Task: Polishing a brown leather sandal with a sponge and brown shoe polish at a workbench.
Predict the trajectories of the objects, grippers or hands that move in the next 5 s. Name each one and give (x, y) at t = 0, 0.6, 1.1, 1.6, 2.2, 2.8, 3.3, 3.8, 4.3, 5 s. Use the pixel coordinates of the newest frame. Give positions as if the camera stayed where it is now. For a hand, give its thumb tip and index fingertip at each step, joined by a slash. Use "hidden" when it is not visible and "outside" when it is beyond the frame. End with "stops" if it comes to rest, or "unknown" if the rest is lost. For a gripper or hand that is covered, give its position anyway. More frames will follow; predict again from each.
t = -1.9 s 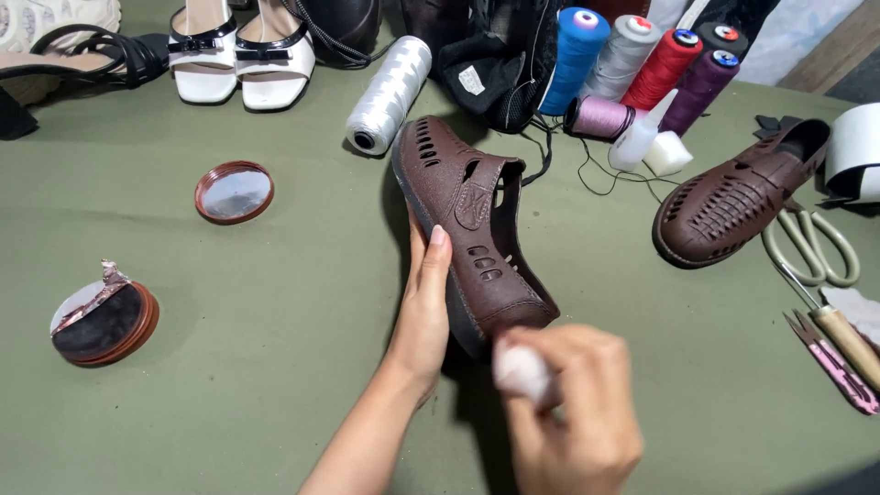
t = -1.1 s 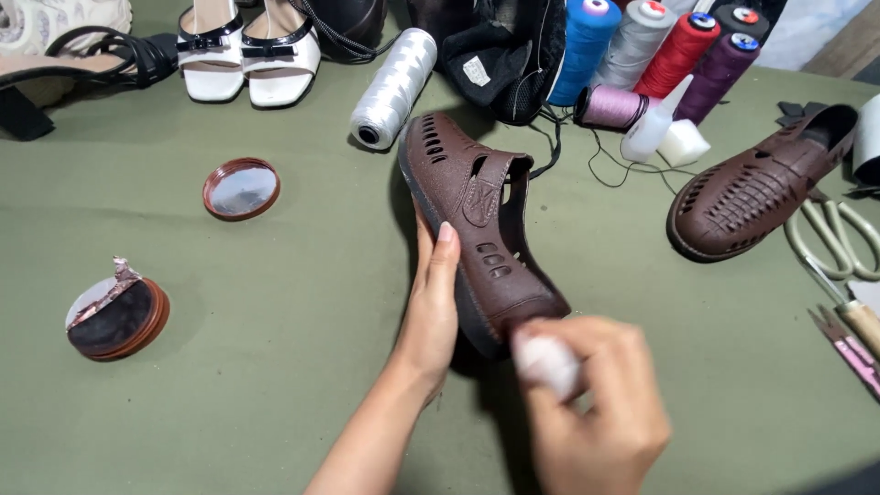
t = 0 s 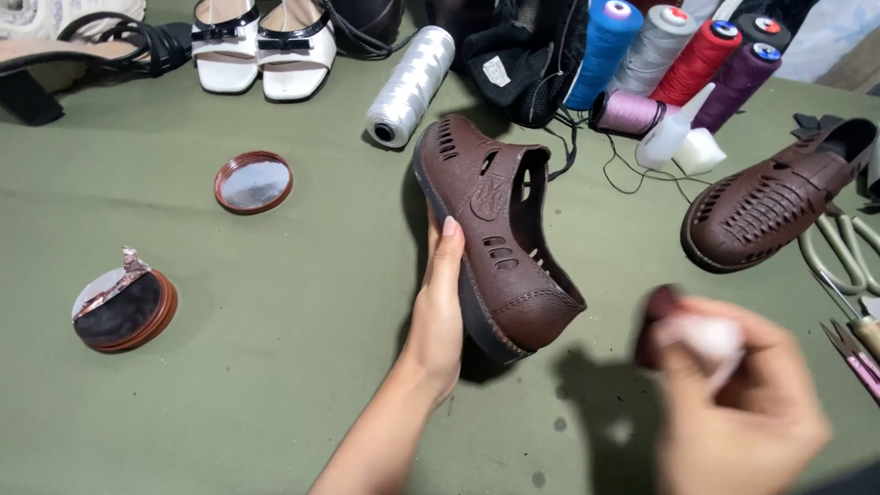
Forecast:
brown leather sandal: (495, 234) (477, 215) (467, 202) (477, 227) (475, 229) (469, 221) (499, 242) (490, 241) (484, 240) (494, 245)
polish-stained white sponge: (690, 337) (510, 358) (579, 300) (656, 301) (580, 314) (467, 379) (614, 320) (595, 325) (582, 330) (599, 331)
left hand: (446, 225)/(444, 181) (435, 225)/(419, 175) (440, 227)/(408, 171) (418, 217)/(519, 226) (418, 225)/(485, 210) (413, 224)/(481, 222) (441, 231)/(503, 213) (434, 232)/(495, 215) (428, 233)/(487, 210) (437, 232)/(501, 213)
right hand: (660, 308)/(684, 308) (494, 331)/(501, 326) (564, 299)/(569, 277) (649, 298)/(650, 271) (558, 293)/(559, 291) (463, 359)/(475, 346) (569, 279)/(589, 291) (548, 281)/(566, 292) (535, 287)/(552, 299) (564, 282)/(585, 292)

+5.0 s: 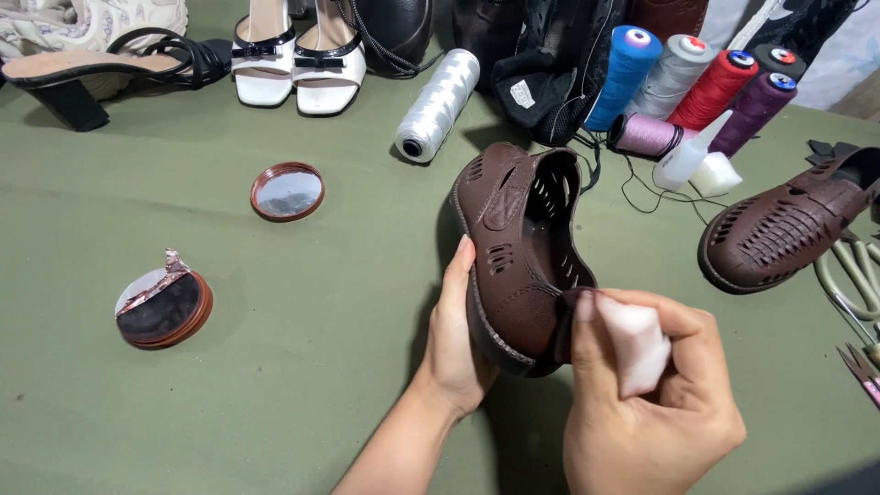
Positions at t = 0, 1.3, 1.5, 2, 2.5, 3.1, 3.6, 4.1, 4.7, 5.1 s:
brown leather sandal: (520, 257) (537, 265) (526, 259) (529, 262) (524, 256) (547, 266) (523, 254) (546, 264) (515, 258) (530, 267)
polish-stained white sponge: (626, 341) (643, 336) (631, 344) (594, 375) (624, 362) (664, 346) (629, 391) (672, 347) (599, 396) (662, 350)
left hand: (466, 242)/(526, 227) (484, 246)/(549, 237) (469, 246)/(536, 235) (475, 248)/(538, 235) (470, 246)/(530, 233) (491, 249)/(557, 232) (466, 249)/(520, 227) (487, 253)/(541, 228) (461, 255)/(511, 231) (471, 255)/(525, 230)
right hand: (592, 293)/(612, 304) (614, 300)/(628, 306) (600, 312)/(613, 316) (566, 321)/(587, 329) (600, 329)/(611, 336) (637, 315)/(643, 319) (604, 351)/(616, 360) (646, 314)/(641, 324) (574, 346)/(595, 360) (632, 315)/(641, 326)

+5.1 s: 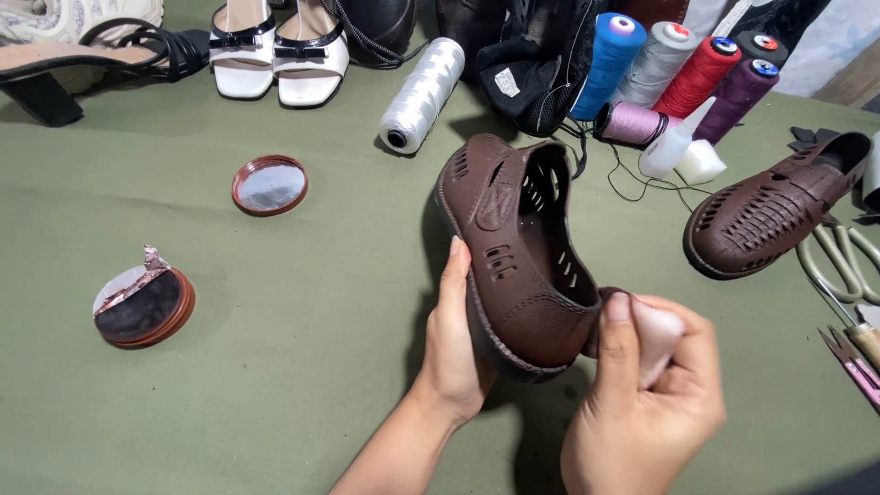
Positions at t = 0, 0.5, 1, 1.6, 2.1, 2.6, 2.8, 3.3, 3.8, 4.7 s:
brown leather sandal: (517, 256) (503, 252) (481, 237) (498, 245) (511, 254) (511, 257) (502, 252) (509, 257) (526, 262) (556, 306)
polish-stained white sponge: (648, 337) (605, 376) (623, 318) (589, 315) (585, 350) (587, 352) (566, 365) (579, 354) (653, 343) (662, 331)
left hand: (457, 245)/(511, 219) (445, 247)/(495, 221) (431, 230)/(519, 241) (444, 236)/(509, 230) (455, 239)/(516, 236) (455, 240)/(519, 241) (448, 239)/(512, 238) (455, 239)/(521, 237) (471, 241)/(536, 237) (515, 291)/(495, 280)
right hand: (619, 302)/(627, 313) (574, 333)/(589, 346) (671, 313)/(637, 308) (586, 321)/(592, 283) (562, 345)/(572, 333) (553, 338)/(568, 333) (535, 344)/(555, 344) (550, 333)/(571, 334) (623, 330)/(640, 310) (692, 333)/(652, 317)

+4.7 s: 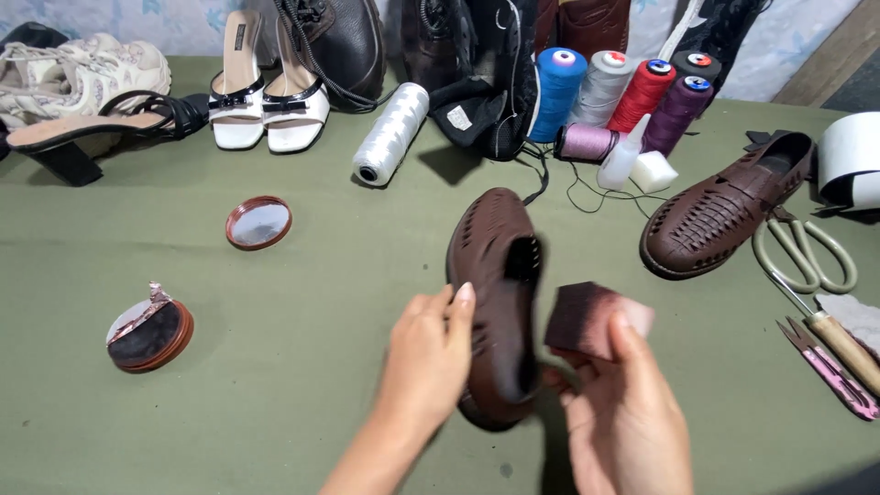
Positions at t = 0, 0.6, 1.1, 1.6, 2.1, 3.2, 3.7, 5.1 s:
polish-stained white sponge: (595, 322) (692, 312) (687, 314) (589, 367) (479, 409) (490, 435) (602, 381) (707, 317)
open shoe polish tin with foil: (149, 334) (149, 334) (183, 311) (417, 368) (488, 364) (475, 400) (434, 391) (294, 336)
left hand: (464, 296)/(455, 289) (149, 373)/(41, 314) (228, 352)/(96, 248) (446, 426)/(310, 293) (526, 271)/(423, 141) (445, 420)/(451, 372) (427, 433)/(335, 354) (355, 364)/(192, 288)
right hand: (618, 321)/(589, 310) (722, 311)/(690, 304) (708, 315)/(683, 306) (576, 397)/(587, 334) (513, 408)/(520, 374) (504, 411)/(475, 419) (569, 399)/(571, 365) (722, 339)/(721, 334)

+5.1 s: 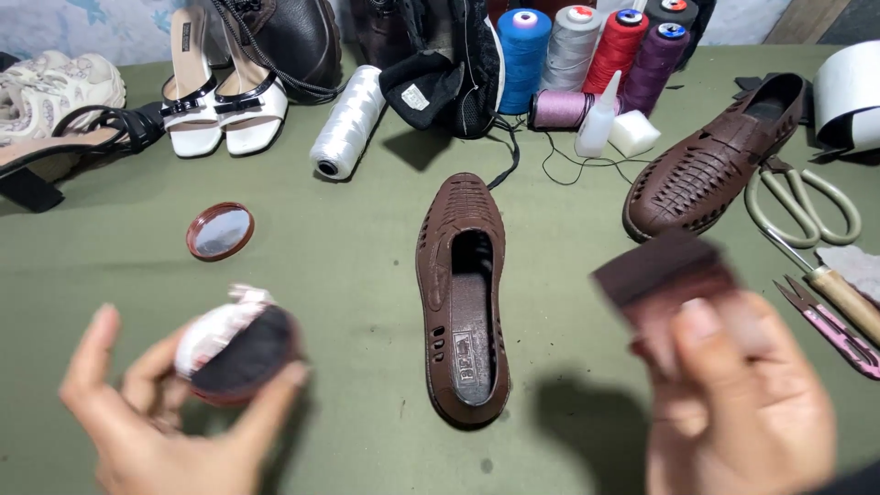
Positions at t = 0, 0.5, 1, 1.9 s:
brown leather sandal: (462, 298) (462, 298) (462, 298) (486, 288)
polish-stained white sponge: (674, 293) (710, 278) (584, 304) (613, 299)
open shoe polish tin with foil: (238, 352) (152, 345) stops
left hand: (307, 375)/(110, 315) (210, 370)/(61, 322) (410, 338)/(403, 324) (427, 304)/(447, 334)
right hand: (689, 316)/(691, 310) (737, 291)/(722, 262) (613, 292)/(552, 286) (633, 292)/(577, 290)

